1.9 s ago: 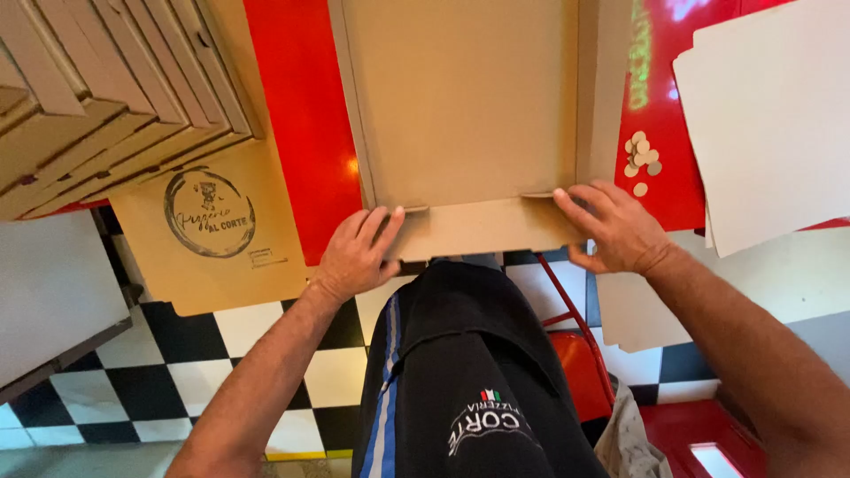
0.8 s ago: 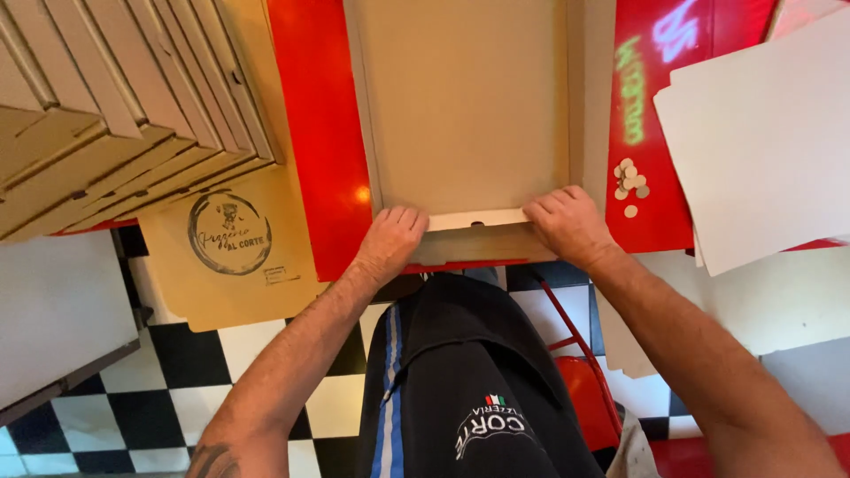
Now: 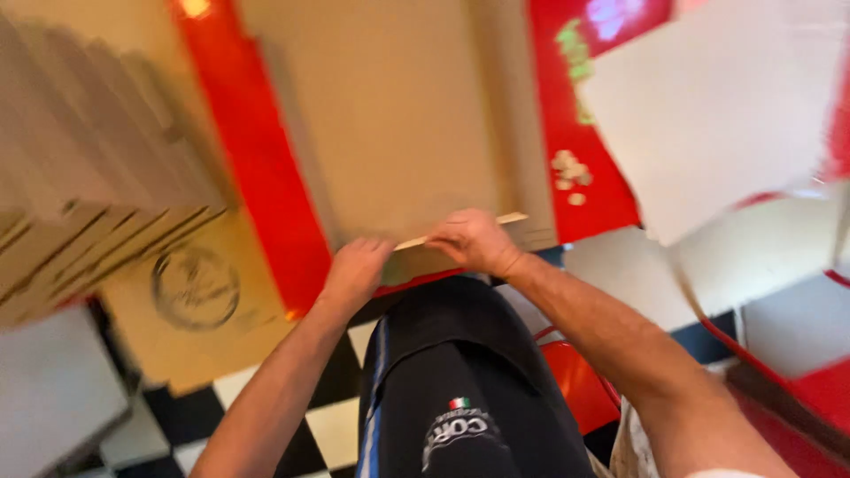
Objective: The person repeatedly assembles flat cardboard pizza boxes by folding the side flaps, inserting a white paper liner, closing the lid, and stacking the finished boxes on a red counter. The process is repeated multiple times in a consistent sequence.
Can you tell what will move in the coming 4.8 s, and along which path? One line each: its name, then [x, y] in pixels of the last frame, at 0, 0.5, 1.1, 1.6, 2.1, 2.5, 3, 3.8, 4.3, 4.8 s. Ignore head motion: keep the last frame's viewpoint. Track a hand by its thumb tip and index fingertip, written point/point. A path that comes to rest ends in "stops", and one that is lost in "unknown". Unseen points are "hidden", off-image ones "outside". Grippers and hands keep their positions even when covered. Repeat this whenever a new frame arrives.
cardboard pizza box: [398, 126] [372, 120] [374, 120] [352, 73] [352, 73] [352, 73] [352, 73] [352, 73] [357, 75] [364, 83]
white paper liner: [711, 113] [711, 113] [673, 104] [702, 84] [567, 80] [389, 133] [363, 137] [342, 127] [335, 94] [335, 94]
left hand: [377, 260]/[390, 246] [398, 274]/[390, 241] [471, 240]/[465, 222] [563, 131]/[538, 115] [488, 113]/[473, 114] [337, 183]/[336, 190] [330, 186]/[323, 188] [301, 151]/[241, 131] [286, 98]/[263, 81] [274, 72]/[270, 103]
right hand: [432, 247]/[434, 240] [567, 146]/[583, 155] [573, 157]/[577, 141] [585, 143]/[583, 124] [503, 209]/[496, 186] [434, 189]/[418, 175] [412, 181]/[402, 167] [415, 159]/[407, 145] [446, 52]/[438, 27] [446, 17]/[455, 8]

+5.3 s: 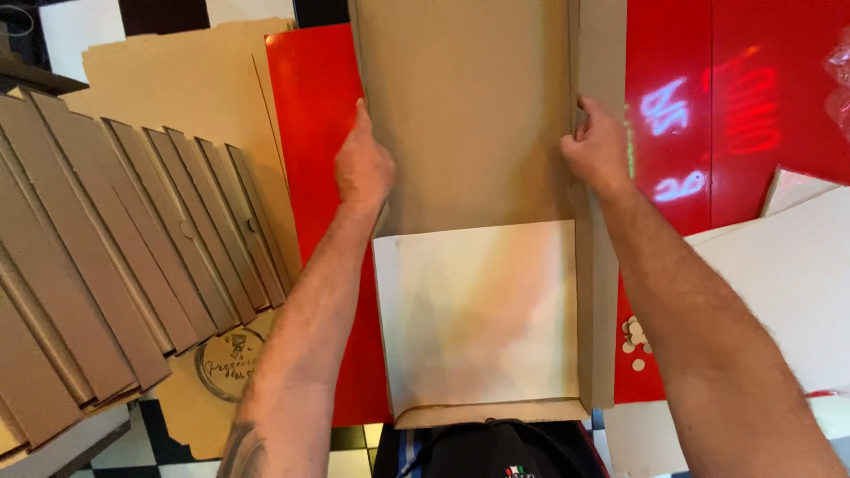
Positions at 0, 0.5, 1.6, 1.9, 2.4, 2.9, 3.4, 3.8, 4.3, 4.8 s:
cardboard pizza box: [474, 239] [469, 272] [494, 414] [463, 378] [482, 452] [493, 375] [479, 359] [473, 328] [461, 311] [464, 320]
left hand: [378, 146]/[361, 106] [344, 219]/[369, 209] [343, 317]/[345, 293] [341, 340]/[328, 305] [355, 449]/[344, 399] [398, 465]/[382, 404] [418, 471]/[388, 392] [412, 430]/[382, 372] [397, 401]/[388, 395] [346, 430]/[339, 391]
right hand: [570, 138]/[581, 98] [597, 196]/[572, 195] [615, 296]/[604, 270] [613, 365]/[612, 303] [600, 416]/[594, 378] [612, 423]/[604, 379] [563, 474]/[571, 377] [557, 436]/[573, 368] [543, 415]/[541, 406] [557, 390]/[567, 356]

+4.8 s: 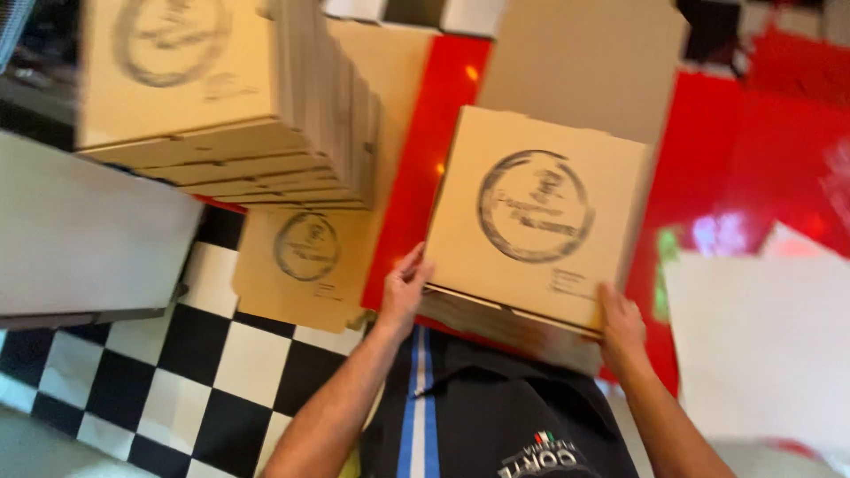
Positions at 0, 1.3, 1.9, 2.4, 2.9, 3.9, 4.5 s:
cardboard pizza box: [535, 219] [225, 44] [225, 44] [225, 44] [225, 44] hidden hidden
cardboard pizza box: [578, 93] [578, 93] [541, 174] [545, 169] [529, 186] [533, 221] [528, 218]
left hand: [429, 263]/[425, 245] [30, 134]/outside [441, 229]/[424, 213] [437, 218]/[422, 205] [447, 226]/[450, 189] [417, 257]/[438, 253] [437, 271]/[454, 268]
right hand: [596, 301]/[606, 283] [371, 90]/[393, 62] [598, 260]/[632, 252] [608, 258]/[624, 252] [587, 255]/[606, 225] [609, 315]/[593, 299] [592, 312]/[579, 298]

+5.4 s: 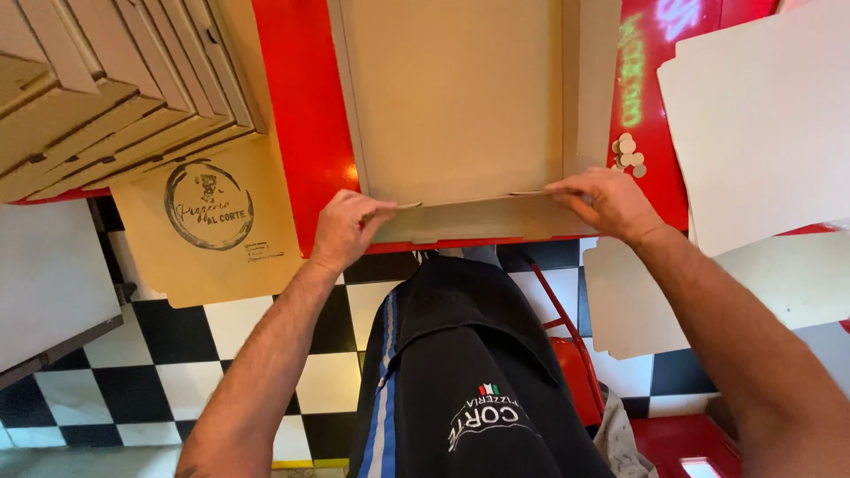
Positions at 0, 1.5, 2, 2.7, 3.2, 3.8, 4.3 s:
cardboard pizza box: [454, 100] [461, 92] [438, 72] [434, 38] [443, 2] stops
white paper liner: [764, 126] [764, 126] [764, 126] [770, 98] [820, 103] [841, 108] outside
left hand: [385, 220]/[391, 204] [388, 221]/[404, 208] [396, 228]/[404, 216] [521, 214]/[522, 179] [646, 107]/[634, 72] [643, 101]/[639, 82] [695, 90]/[687, 86]
right hand: [561, 205]/[550, 187] [509, 219]/[513, 196] [637, 134]/[627, 136] [646, 176]/[661, 152] [672, 180]/[674, 167] [669, 184]/[673, 175] [657, 186]/[673, 173]

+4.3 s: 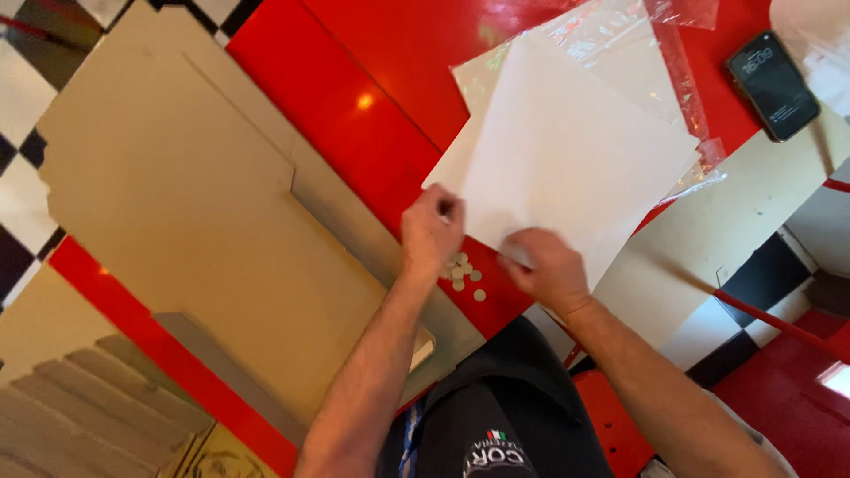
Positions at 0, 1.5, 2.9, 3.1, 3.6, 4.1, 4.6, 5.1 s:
cardboard pizza box: [239, 272] [239, 272] [241, 247] [263, 248] [272, 272] [263, 286] [296, 329] [172, 365]
white paper liner: [574, 162] [336, 274] [373, 303] stops
left hand: [461, 200]/[454, 199] [304, 393]/[296, 401] [134, 241]/[108, 252] [164, 240]/[148, 243] [166, 265]/[168, 254] [220, 323]/[197, 303] [228, 318]/[227, 313] [108, 396]/[99, 382]
right hand: [500, 268]/[505, 250] [359, 248]/[376, 234] [266, 123]/[270, 95] [280, 121]/[292, 92] [290, 139]/[296, 116] [333, 209]/[323, 191] [312, 221]/[301, 208] [272, 218]/[256, 208]

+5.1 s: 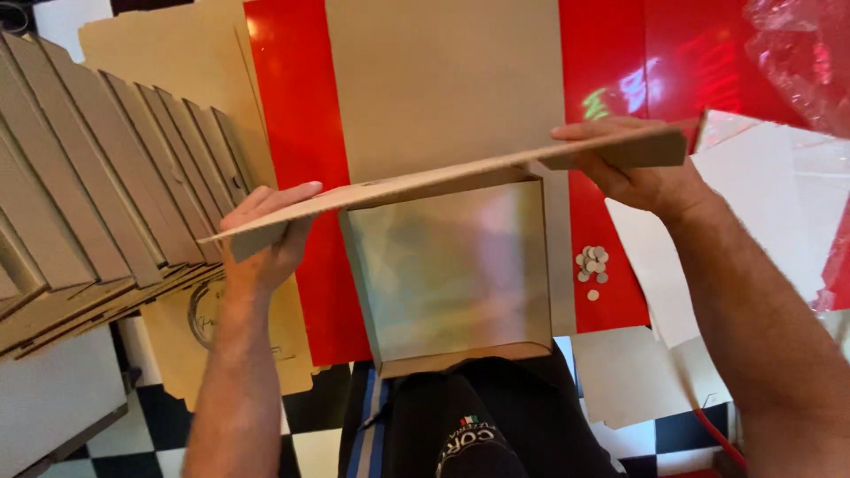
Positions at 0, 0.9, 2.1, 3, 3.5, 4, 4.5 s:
cardboard pizza box: [449, 219] [453, 294] [439, 233] [262, 162] [53, 185] outside outside
left hand: [312, 203]/[312, 184] [365, 412]/[355, 324] [380, 344]/[372, 332] outside outside outside [402, 281]/[368, 256]
right hand: [573, 158]/[563, 140] [547, 412]/[551, 307] [502, 356]/[497, 332] [385, 395]/[379, 327] [75, 344]/[95, 288] outside [537, 398]/[537, 351]

